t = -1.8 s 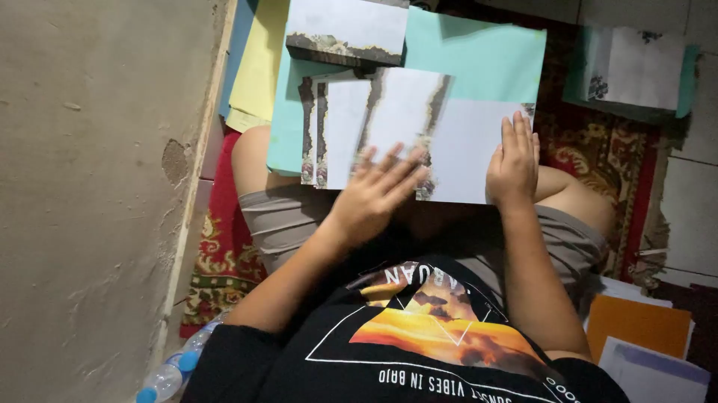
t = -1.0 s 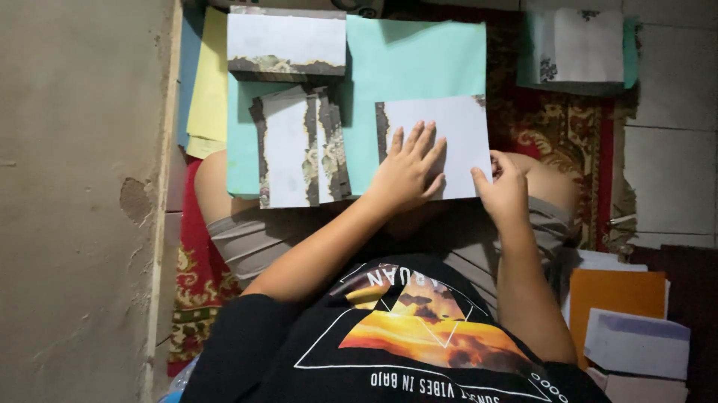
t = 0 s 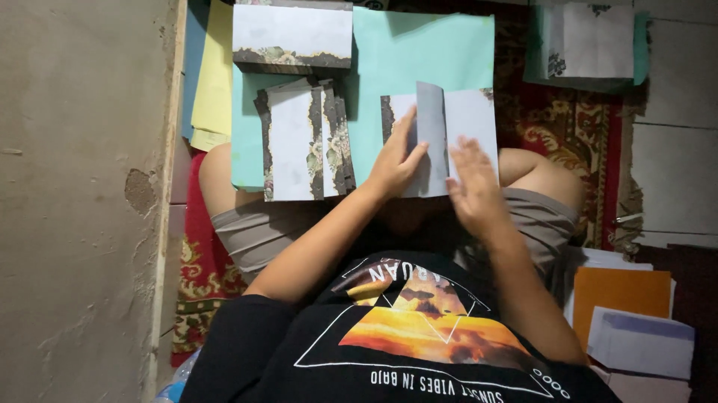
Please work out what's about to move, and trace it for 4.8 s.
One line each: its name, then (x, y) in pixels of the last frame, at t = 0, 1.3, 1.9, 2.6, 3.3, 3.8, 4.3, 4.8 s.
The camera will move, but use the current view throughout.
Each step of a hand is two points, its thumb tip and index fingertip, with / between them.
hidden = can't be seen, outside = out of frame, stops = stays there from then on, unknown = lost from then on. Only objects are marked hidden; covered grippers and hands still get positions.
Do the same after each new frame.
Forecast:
left hand: (425, 144)/(416, 105) (434, 135)/(432, 98) (429, 138)/(425, 99) (430, 138)/(425, 98) (436, 127)/(437, 86) (432, 142)/(431, 107) (434, 144)/(429, 107) (437, 124)/(432, 86)
right hand: (446, 180)/(450, 146) (450, 188)/(442, 146) (453, 191)/(444, 154) (452, 198)/(442, 159) (450, 186)/(447, 149) (443, 136)/(441, 98) (447, 147)/(445, 109) (448, 179)/(450, 141)

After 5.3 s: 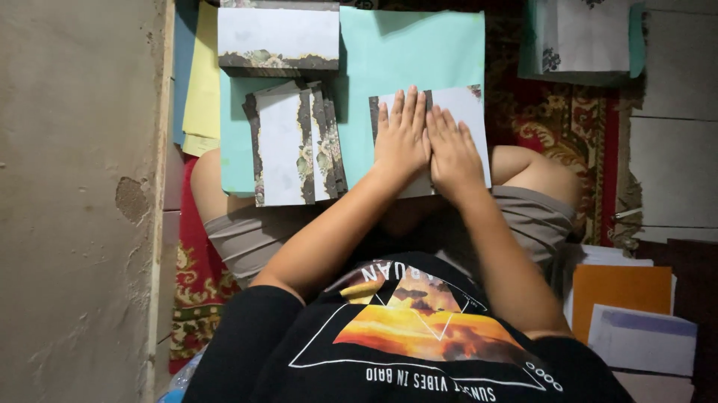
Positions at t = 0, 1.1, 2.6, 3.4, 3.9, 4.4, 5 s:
white card with dark floral border: (402, 144) (411, 141) (287, 142) stops
white card with dark floral border: (462, 129) (462, 129) (436, 144) (420, 141) (414, 141) (408, 143) (408, 146)
left hand: (427, 131)/(422, 97) (419, 189)/(440, 167) (440, 199)/(443, 146) (438, 151)/(444, 138) (415, 155)/(398, 99) (430, 140)/(434, 103) (426, 141)/(422, 101)
right hand: (436, 150)/(427, 113) (464, 163)/(450, 149) (484, 173)/(495, 150) (438, 186)/(438, 158) (432, 178)/(431, 151) (444, 187)/(429, 154) (446, 189)/(433, 150)

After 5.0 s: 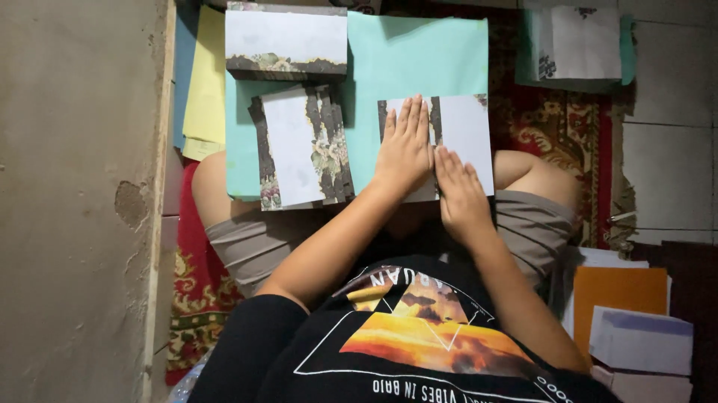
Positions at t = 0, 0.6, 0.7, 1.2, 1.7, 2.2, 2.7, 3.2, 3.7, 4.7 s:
left hand: (427, 145)/(424, 105) (427, 141)/(426, 105) (430, 142)/(430, 103) (425, 147)/(426, 111) (432, 149)/(429, 112) (437, 122)/(435, 86) (430, 138)/(431, 98) (431, 142)/(429, 103) (428, 140)/(425, 103) (432, 153)/(432, 116)
right hand: (446, 194)/(434, 155) (444, 168)/(436, 130) (447, 188)/(439, 150) (439, 146)/(436, 109) (446, 188)/(436, 151) (451, 171)/(447, 133) (445, 183)/(443, 148) (436, 139)/(434, 99) (449, 166)/(436, 126) (445, 194)/(444, 160)

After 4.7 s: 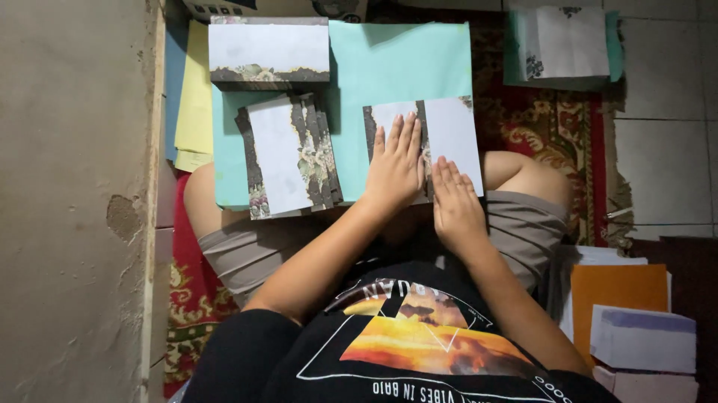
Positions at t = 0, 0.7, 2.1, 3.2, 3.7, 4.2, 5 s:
white card with dark floral border: (396, 153) (398, 154) (397, 154) (403, 149) (287, 147) stops
white card with dark floral border: (452, 140) (452, 140) (452, 140) (452, 140) (430, 143) (428, 145) (417, 148)
left hand: (421, 158)/(418, 121) (425, 137)/(421, 100) (423, 129)/(419, 95) (413, 198)/(440, 174) (327, 192)/(332, 155) (439, 172)/(437, 135) (432, 149)/(436, 137)
right hand: (437, 198)/(433, 165) (437, 193)/(433, 157) (435, 195)/(432, 160) (472, 169)/(484, 161) (469, 172)/(489, 157) (466, 175)/(485, 161) (432, 192)/(432, 159)

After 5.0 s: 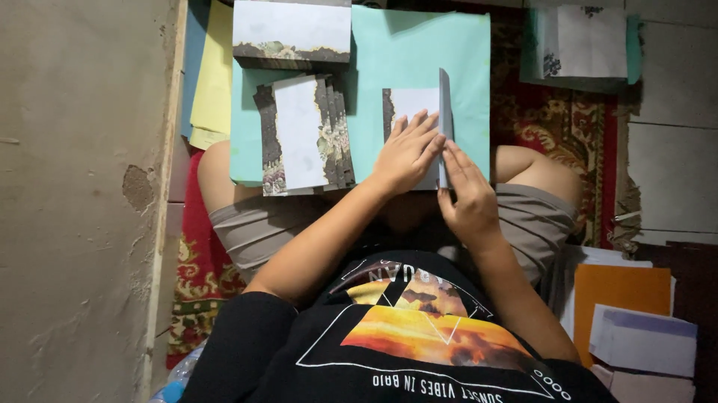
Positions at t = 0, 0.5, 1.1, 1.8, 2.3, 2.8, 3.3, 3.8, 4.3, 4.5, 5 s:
white card with dark floral border: (429, 137) (418, 136) (411, 138) stops
left hand: (442, 141)/(447, 130) (412, 130)/(399, 88) (432, 146)/(430, 112) (432, 146)/(432, 113) (437, 133)/(435, 98) (434, 144)/(431, 107) (433, 141)/(434, 104) (432, 145)/(435, 109) (435, 144)/(433, 108) (436, 147)/(435, 109) (450, 121)/(453, 84)
right hand: (440, 184)/(443, 150) (434, 178)/(437, 147) (445, 138)/(434, 102) (445, 131)/(437, 94) (447, 168)/(443, 133) (448, 181)/(441, 142) (441, 150)/(438, 111) (445, 157)/(444, 120) (448, 180)/(440, 142) (443, 134)/(437, 100) (454, 171)/(455, 134)

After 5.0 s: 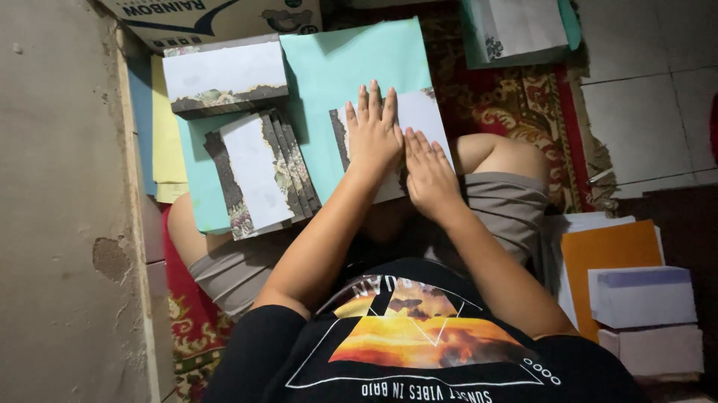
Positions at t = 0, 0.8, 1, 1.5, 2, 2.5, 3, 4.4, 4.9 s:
white card with dark floral border: (368, 153) (366, 154) (366, 156) (365, 152) (361, 152) (369, 156) (363, 149) (352, 152) (258, 171)
left hand: (395, 126)/(389, 89) (384, 150)/(376, 116) (385, 151)/(376, 117) (391, 129)/(382, 97) (384, 142)/(379, 108) (395, 172)/(382, 138) (389, 122)/(380, 89) (355, 196)/(375, 168) (316, 210)/(304, 177)
right hand: (412, 173)/(403, 137) (401, 160)/(384, 127) (405, 172)/(387, 139) (406, 162)/(392, 127) (400, 177)/(391, 145) (395, 136)/(380, 104) (407, 188)/(400, 160) (410, 132)/(400, 112) (420, 138)/(420, 109)

